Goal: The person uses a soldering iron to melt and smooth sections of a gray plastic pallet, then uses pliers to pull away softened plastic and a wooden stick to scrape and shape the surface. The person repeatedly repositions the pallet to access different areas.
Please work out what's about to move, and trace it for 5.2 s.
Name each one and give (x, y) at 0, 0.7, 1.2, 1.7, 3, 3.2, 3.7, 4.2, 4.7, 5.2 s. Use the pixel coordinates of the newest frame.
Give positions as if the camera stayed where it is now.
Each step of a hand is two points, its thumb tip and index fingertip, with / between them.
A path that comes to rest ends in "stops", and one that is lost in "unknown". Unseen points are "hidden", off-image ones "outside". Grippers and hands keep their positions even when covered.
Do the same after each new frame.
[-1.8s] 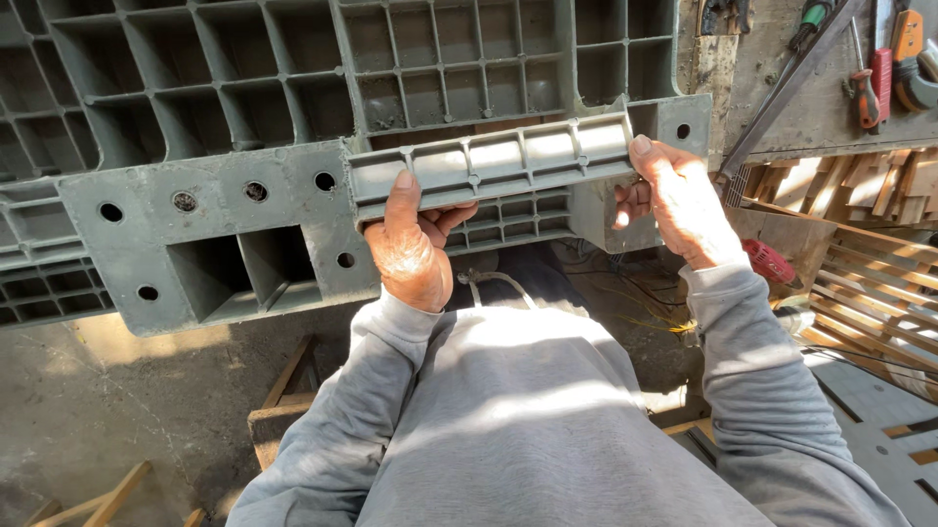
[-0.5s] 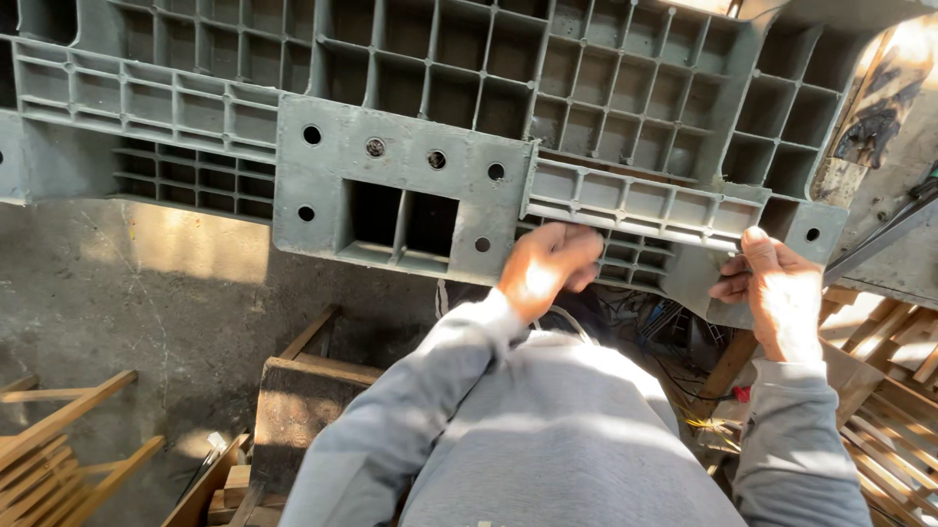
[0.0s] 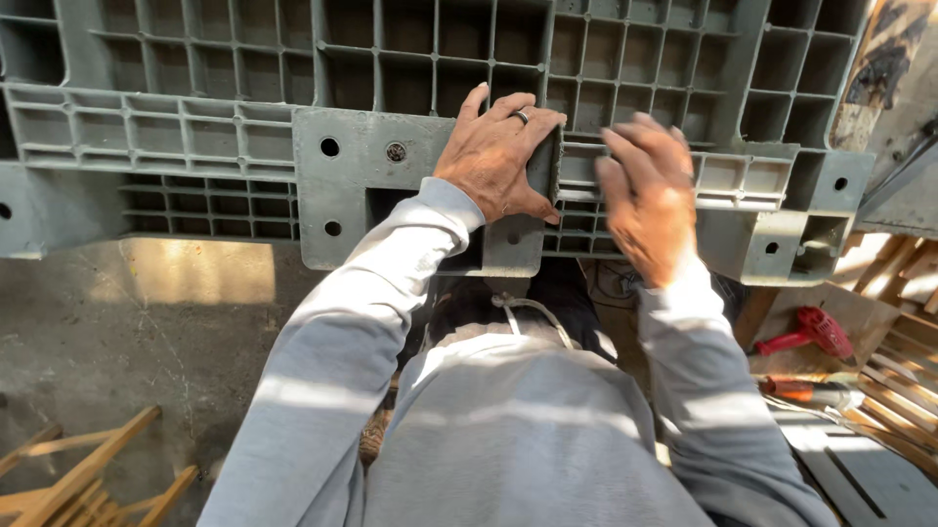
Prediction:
gray ribbed plastic strip: (674, 179) (673, 169) (677, 172) (655, 177) (646, 190) (645, 196) (649, 214) (658, 249) (682, 256) (657, 258)
left hand: (553, 223)/(555, 111) (549, 222)/(559, 110) (552, 133)/(563, 90) (558, 135)/(551, 123) (547, 114)/(543, 116) (547, 131)/(534, 135) (575, 164)/(568, 119) (735, 292)/(781, 214) (738, 285)/(768, 217) (729, 286)/(751, 215)
right hand: (609, 164)/(611, 144) (565, 129)/(576, 142) (572, 127)/(576, 136) (559, 209)/(543, 214) (538, 190)/(531, 198) (532, 204)/(518, 208) (582, 259)/(575, 247) (785, 298)/(788, 286) (779, 286)/(779, 276) (763, 271)/(745, 264)

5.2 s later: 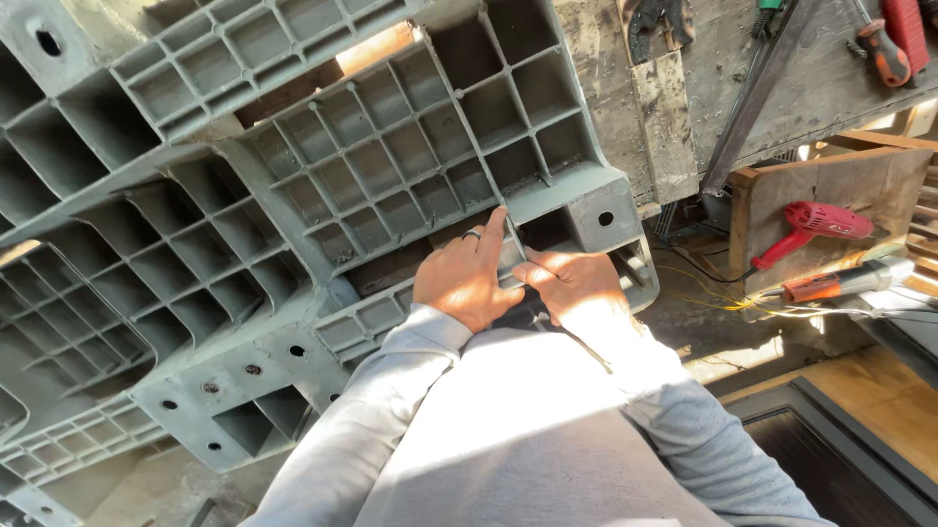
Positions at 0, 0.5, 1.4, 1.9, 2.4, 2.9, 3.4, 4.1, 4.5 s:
gray ribbed plastic strip: (422, 297) (410, 302) (397, 243) (404, 266) (395, 259) (386, 275) (393, 274) (399, 291) (396, 291)
long flat rusty metal file: (764, 81) (764, 81) (773, 100) (597, 207) (540, 223) (520, 194) (481, 170) (513, 149) (494, 169)
left hand: (516, 286)/(497, 206) (517, 278)/(487, 207) (428, 176)/(427, 211) (437, 200)/(441, 241) (426, 192)/(435, 228) (395, 223)/(403, 241) (400, 219)/(416, 250) (413, 235)/(425, 270) (408, 235)/(421, 268)
right hand: (522, 267)/(524, 256) (516, 260)/(509, 247) (752, 109)/(757, 107) (625, 226)/(612, 199) (563, 233)/(544, 212) (559, 201)/(533, 169) (487, 170)/(466, 151) (524, 156)/(504, 147) (522, 164)/(489, 165)

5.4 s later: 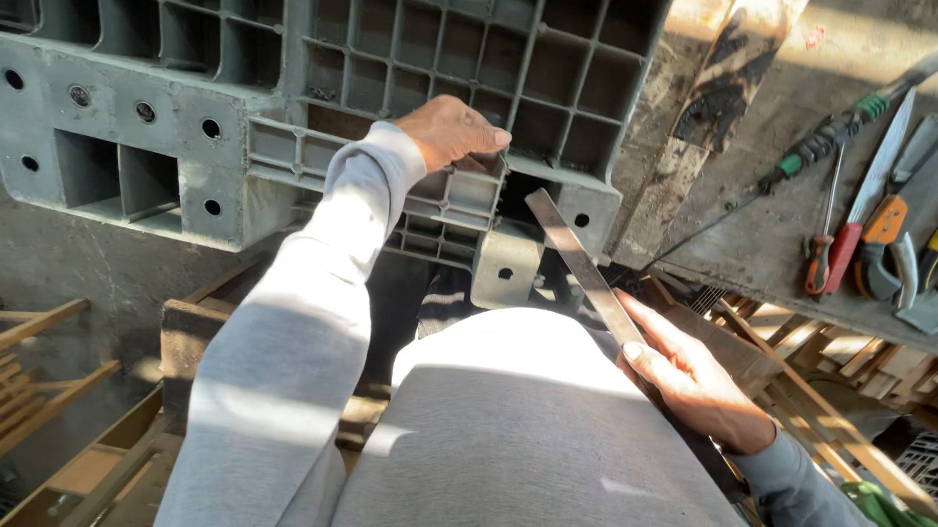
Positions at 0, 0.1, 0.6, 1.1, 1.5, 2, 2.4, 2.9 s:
gray ribbed plastic strip: (374, 173) (373, 168) (390, 160) (382, 126) (396, 109) (395, 108) (381, 103) (386, 121)
long flat rusty metal file: (627, 334) (624, 337) (592, 343) (518, 312) (513, 247) (522, 252) (530, 276) (464, 338)
left hand: (512, 144)/(496, 150) (520, 143)/(496, 144) (538, 153)/(506, 146) (461, 173)/(474, 135) (474, 162)/(484, 122) (471, 166)/(484, 124) (459, 169)/(489, 89) (183, 29)/outside
right hand: (634, 347)/(621, 295) (629, 353)/(614, 298) (587, 377)/(608, 318) (498, 339)/(537, 304) (499, 277)/(532, 240) (501, 285)/(540, 250) (499, 309)/(542, 290) (443, 348)/(470, 331)

